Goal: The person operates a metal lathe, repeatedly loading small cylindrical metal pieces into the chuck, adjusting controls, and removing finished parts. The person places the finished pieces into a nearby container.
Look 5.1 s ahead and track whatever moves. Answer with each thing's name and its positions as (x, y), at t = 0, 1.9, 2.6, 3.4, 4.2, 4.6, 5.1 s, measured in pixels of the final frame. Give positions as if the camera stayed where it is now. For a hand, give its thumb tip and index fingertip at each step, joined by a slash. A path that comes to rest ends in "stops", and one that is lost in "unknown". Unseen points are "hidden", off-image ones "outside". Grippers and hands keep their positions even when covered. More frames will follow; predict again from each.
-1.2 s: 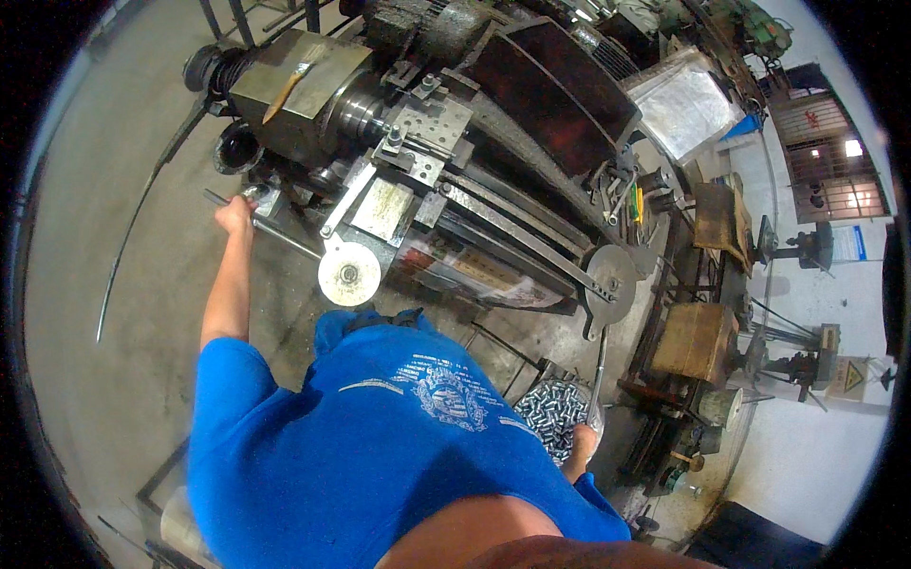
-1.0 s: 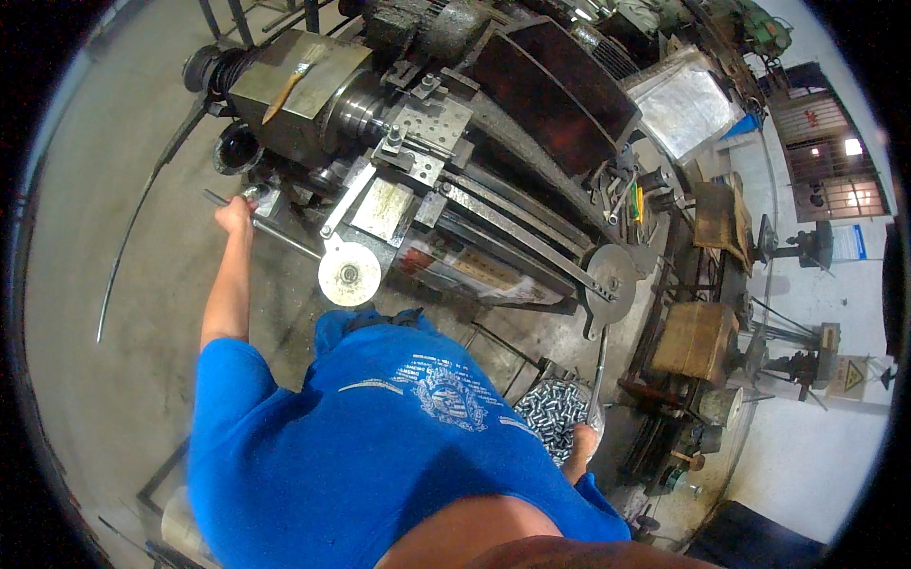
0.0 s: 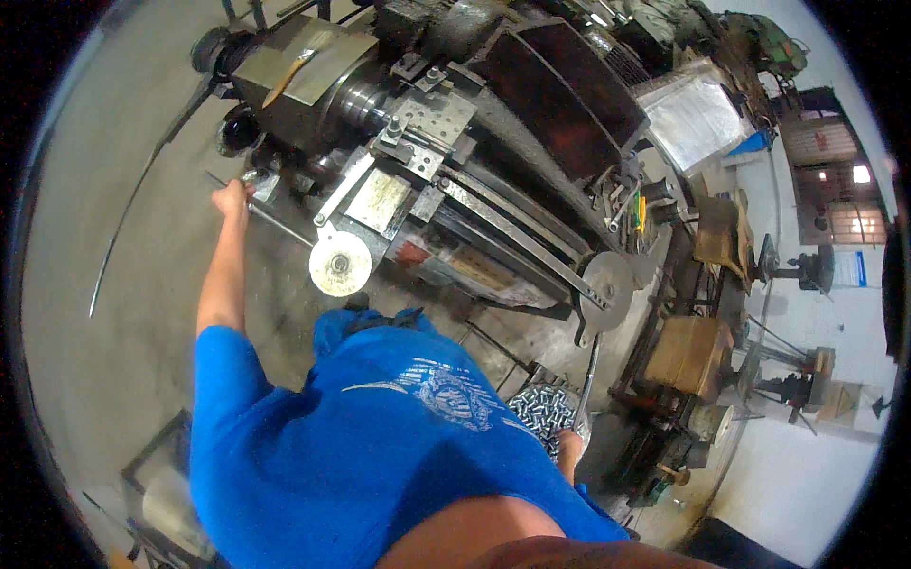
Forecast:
steel lever with brass-colored disc: (278, 223) (256, 233) (238, 253) (223, 328) (220, 339) (219, 338) (226, 332)
steel lever with large gray disc: (589, 377) (629, 356) (647, 335) (636, 357) (625, 376) (620, 377) (616, 382)
perforated steel tool carriage: (430, 124) (424, 129) (424, 137) (410, 155) (391, 158) stops
left hand: (236, 182)/(240, 183) (238, 177)/(227, 162) (218, 216)/(212, 231) (214, 319)/(209, 324) (208, 328)/(209, 340) (211, 326)/(211, 340) (218, 312)/(221, 330)
right hand: (562, 432)/(564, 436) (627, 377)/(629, 382) (650, 347)/(657, 348) (642, 386)/(646, 386) (624, 419)/(629, 422) (616, 420)/(620, 428) (613, 425)/(617, 430)

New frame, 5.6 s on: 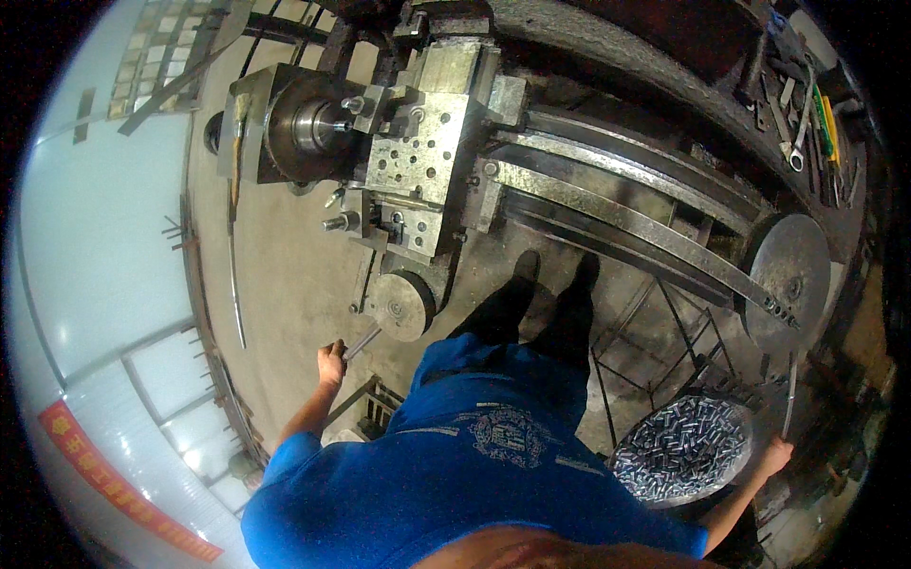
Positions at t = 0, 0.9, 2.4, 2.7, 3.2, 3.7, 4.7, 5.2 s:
steel lever with brass-colored disc: (362, 344) (361, 343) (333, 270) (321, 267) stops
steel lever with large gray disc: (791, 397) (779, 400) (856, 328) stops
long thin steel clamping lever: (232, 249) (232, 249) (232, 249) (232, 249) (232, 249) (232, 249) (258, 250) (257, 256)
perforated steel tool carriage: (416, 156) (413, 156) (434, 98) stops
left hand: (338, 339)/(346, 352) (339, 341)/(347, 353) (310, 222)/(314, 225) (313, 210)/(308, 204) (358, 192)/(355, 196) (343, 212)/(338, 201) (246, 305)/(261, 308) (246, 301)/(259, 305)
right hand: (777, 438)/(780, 441) (761, 439)/(763, 450) (781, 397)/(796, 390) (706, 419)/(727, 396) (630, 411)/(645, 392) (391, 158)/(388, 120) (342, 129)/(352, 119) (354, 131)/(361, 117)

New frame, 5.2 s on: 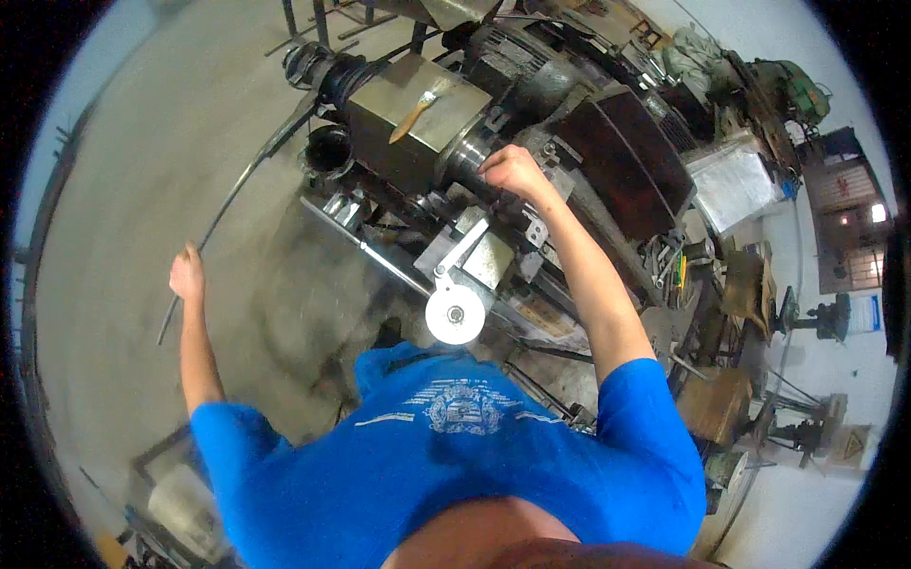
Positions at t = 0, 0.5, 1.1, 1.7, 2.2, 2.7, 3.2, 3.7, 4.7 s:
long thin steel clamping lever: (228, 203) (261, 227) (259, 218) stops
small cylindrical metal piece: (483, 169) (486, 170) (489, 198) (493, 240) (497, 237) (498, 237) (498, 243) (498, 244) (510, 247)
left hand: (190, 242)/(192, 258) (234, 270)/(235, 287) (461, 241)/(483, 216) (492, 256)/(497, 232) (493, 247)/(502, 225) (493, 252)/(500, 229) (497, 255)/(501, 233) (501, 259)/(500, 236) (501, 262)/(509, 237)
right hand: (492, 177)/(486, 170) (492, 172)/(490, 164) (499, 263)/(479, 244) (491, 315)/(496, 266) (495, 311)/(498, 262) (500, 306)/(506, 253) (506, 299)/(519, 245) (511, 311)/(520, 259) (513, 312)/(516, 263)

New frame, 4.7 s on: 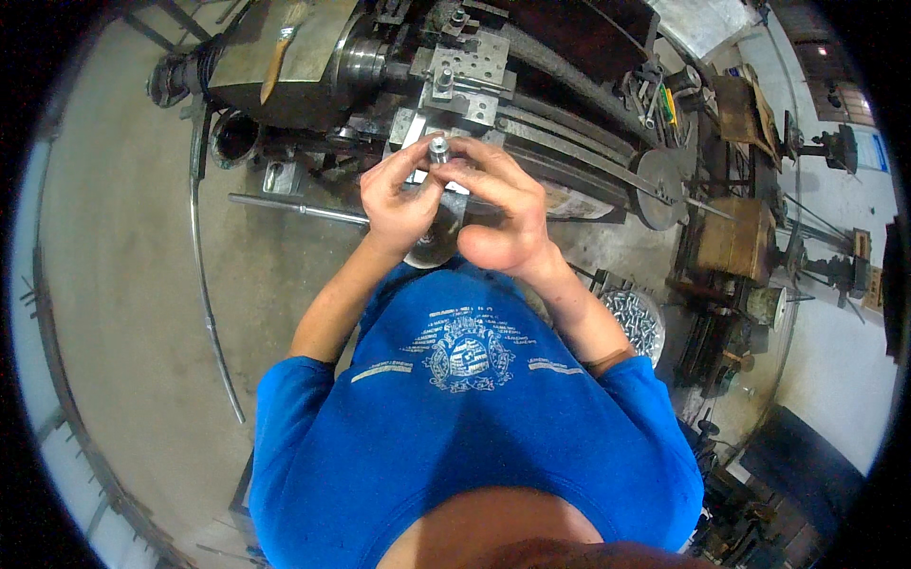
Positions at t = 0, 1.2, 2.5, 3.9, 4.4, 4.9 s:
small cylindrical metal piece: (438, 148) (497, 140) hidden hidden hidden hidden
wooden-handled brush: (278, 57) (278, 57) (283, 62) (305, 27) hidden hidden
left hand: (440, 167)/(436, 136) (494, 137)/(479, 108) (288, 90)/(275, 74) (295, 63)/(291, 50) (229, 76)/(217, 65) (230, 83)/(231, 55)
right hand: (471, 224)/(449, 167) (526, 197)/(504, 155) (619, 155)/(617, 137) (604, 249)/(605, 235) (603, 318)/(608, 317) (627, 296)/(629, 299)

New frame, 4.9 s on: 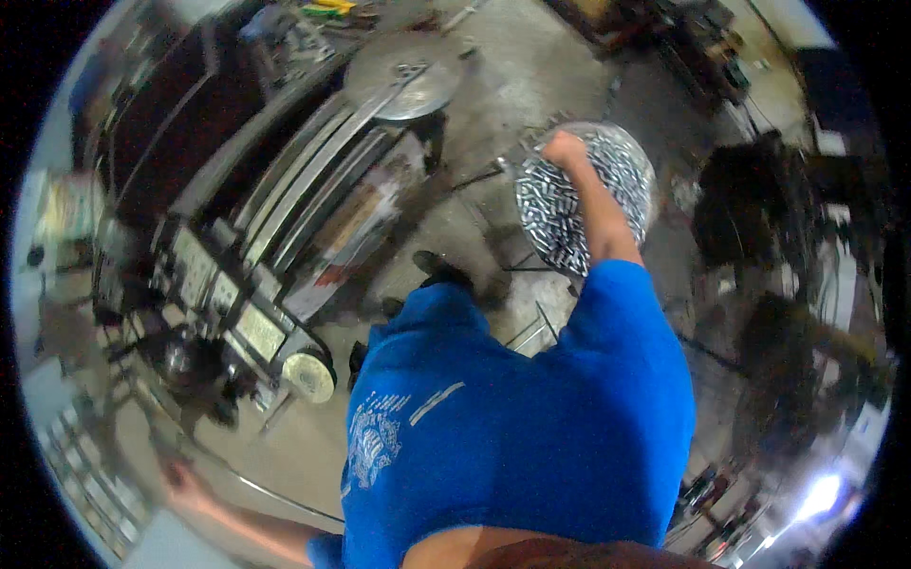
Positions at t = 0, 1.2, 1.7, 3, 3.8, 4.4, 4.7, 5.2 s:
long thin steel clamping lever: (256, 486) (256, 486) (256, 486) (262, 475) (261, 501) (233, 489) (245, 500) (245, 500)
small cylindrical metal piece: hidden (267, 370) (193, 364) (185, 328) (179, 311) (182, 325) (187, 332) (187, 332)
left hand: (169, 456)/(155, 447) (267, 365)/(276, 362) (228, 446)/(232, 440) (314, 494)/(318, 498) (296, 522)/(290, 520) (272, 508)/(262, 506) (272, 402)/(271, 406) (270, 389)/(262, 389)
right hand: (553, 151)/(560, 147) (301, 381)/(276, 383) (220, 357)/(207, 358) (176, 330)/(182, 321) (183, 310)/(183, 302) (181, 322)/(183, 310) (179, 324)/(178, 316) (380, 227)/(378, 219)

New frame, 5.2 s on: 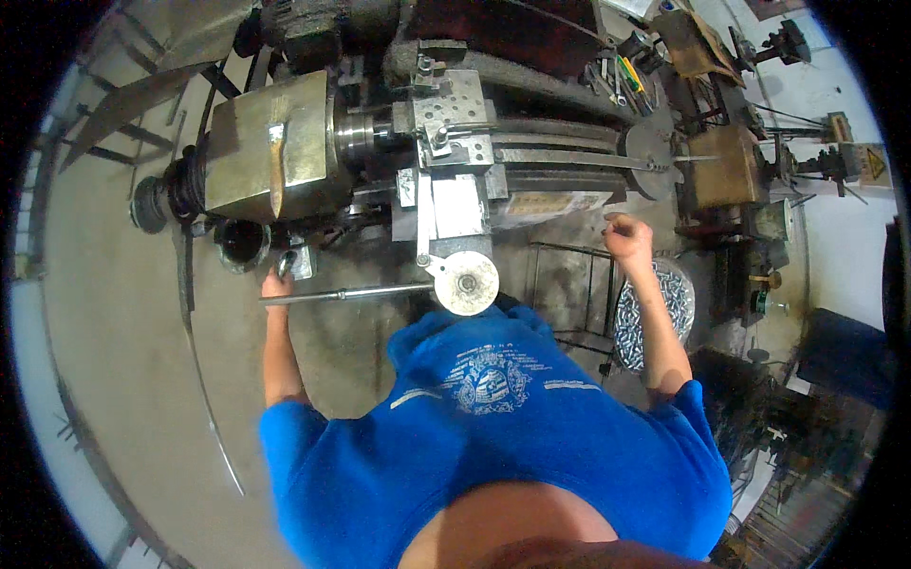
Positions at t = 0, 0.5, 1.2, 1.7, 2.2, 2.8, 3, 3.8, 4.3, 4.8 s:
steel lever with large gray disc: (696, 158) (696, 158) (695, 197) (676, 218) (669, 228) (668, 234) stops
left hand: (284, 276)/(274, 269) (260, 332)/(259, 333) (280, 298)/(287, 308) (279, 292)/(281, 288) (286, 294)/(289, 291) (286, 287)/(284, 287) stops
right hand: (611, 226)/(609, 221) (678, 180)/(681, 165) (680, 197)/(680, 186) (669, 228)/(675, 220) (680, 285)/(684, 282) (677, 290)/(680, 292) stops

